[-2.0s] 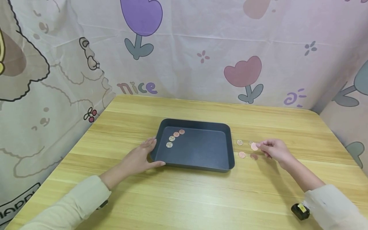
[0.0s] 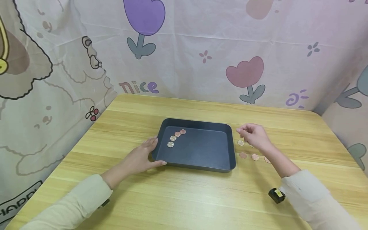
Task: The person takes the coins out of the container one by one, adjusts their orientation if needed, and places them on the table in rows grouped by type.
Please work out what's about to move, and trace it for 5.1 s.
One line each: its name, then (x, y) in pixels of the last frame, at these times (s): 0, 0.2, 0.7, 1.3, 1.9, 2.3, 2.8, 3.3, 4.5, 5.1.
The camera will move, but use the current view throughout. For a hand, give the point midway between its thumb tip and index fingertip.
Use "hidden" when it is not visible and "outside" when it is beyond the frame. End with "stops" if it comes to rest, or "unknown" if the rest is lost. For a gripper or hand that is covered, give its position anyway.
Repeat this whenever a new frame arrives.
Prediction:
silver coin: (170, 144) (170, 144) (170, 144) (170, 144) (170, 144) (170, 145) (173, 147) (185, 147) (229, 138) (259, 141)
right hand: (235, 132) (227, 130) (205, 128) (180, 132) (166, 143) (166, 145) (169, 148) (183, 148) (229, 139) (260, 142)

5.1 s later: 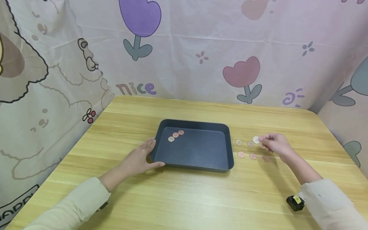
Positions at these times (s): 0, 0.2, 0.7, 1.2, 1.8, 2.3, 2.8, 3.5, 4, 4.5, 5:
silver coin: (256, 140) (265, 142) (274, 147) stops
right hand: (257, 142) (265, 144) (276, 150) (279, 151) (265, 135) (239, 131) (216, 132) (182, 134) (168, 138) (165, 139) (170, 142)

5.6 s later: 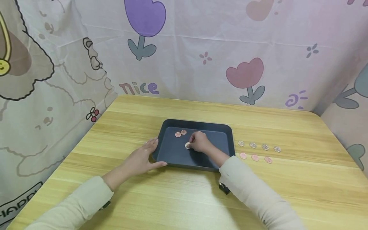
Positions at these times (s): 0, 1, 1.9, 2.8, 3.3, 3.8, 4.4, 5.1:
silver coin: (188, 146) (205, 145) (253, 145) hidden hidden (290, 151) stops
right hand: (185, 147) (205, 145) (254, 147) unknown

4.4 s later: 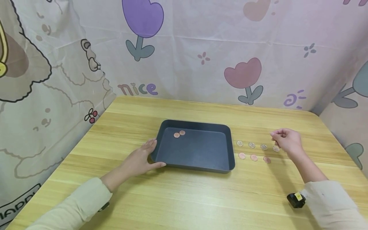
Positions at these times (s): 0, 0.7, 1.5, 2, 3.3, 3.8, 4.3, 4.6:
copper coin: (177, 135) (177, 135) (177, 135) (177, 135) (176, 135) (176, 138) (181, 142) (188, 144)
right hand: (270, 135) (241, 134) (204, 139) (188, 136) (171, 135) (172, 139) (178, 144) (184, 144)

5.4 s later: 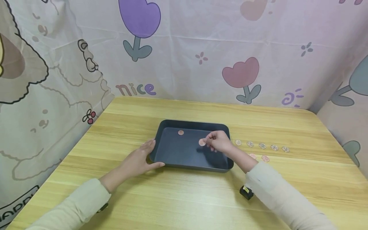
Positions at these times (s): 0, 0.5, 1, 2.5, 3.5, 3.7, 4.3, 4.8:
copper coin: (202, 142) (215, 144) (241, 147) (277, 160) stops
right hand: (201, 143) (216, 145) (241, 148) unknown

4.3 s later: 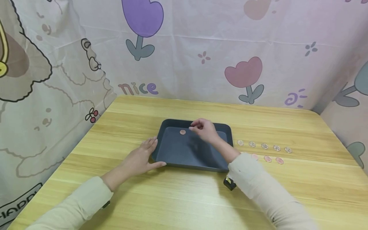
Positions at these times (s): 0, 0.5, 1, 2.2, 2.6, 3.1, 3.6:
copper coin: (183, 132) (182, 132) (183, 132) (194, 138) (203, 141) (224, 146) (253, 152)
right hand: (187, 127) (179, 128) (178, 131) (194, 138) (203, 142) (224, 147) (252, 154)

